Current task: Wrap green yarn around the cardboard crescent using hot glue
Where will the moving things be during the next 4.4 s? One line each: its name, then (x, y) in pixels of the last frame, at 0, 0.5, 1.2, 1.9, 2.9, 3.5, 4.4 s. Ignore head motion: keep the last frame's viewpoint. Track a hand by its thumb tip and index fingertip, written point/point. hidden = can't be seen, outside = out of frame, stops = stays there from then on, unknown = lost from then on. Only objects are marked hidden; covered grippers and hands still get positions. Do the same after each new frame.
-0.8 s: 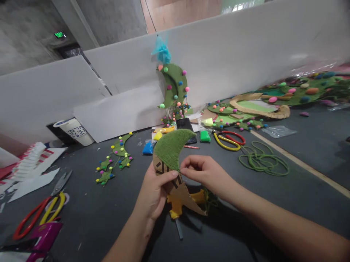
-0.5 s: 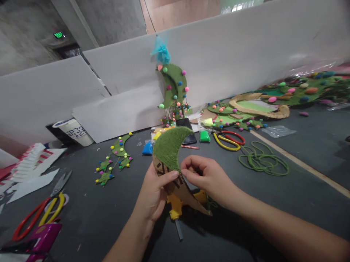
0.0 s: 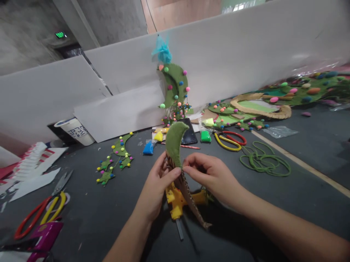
cardboard crescent partly wrapped in green yarn: (175, 167) (179, 169) (173, 162) (181, 172) (180, 170) (180, 166) (155, 156)
green yarn strand: (211, 199) (213, 202) (206, 196) (213, 202) hidden hidden (219, 166)
left hand: (181, 169)/(174, 152) (186, 175)/(177, 157) (184, 175)/(166, 156) (182, 182)/(182, 159) (179, 180)/(184, 161) (180, 170)/(186, 174) (152, 161)/(151, 152)
right hand: (185, 169)/(186, 174) (185, 170)/(186, 175) (185, 166)/(187, 171) (184, 172)/(187, 176) (184, 170)/(187, 175) (184, 170)/(186, 173) (203, 139)/(208, 147)

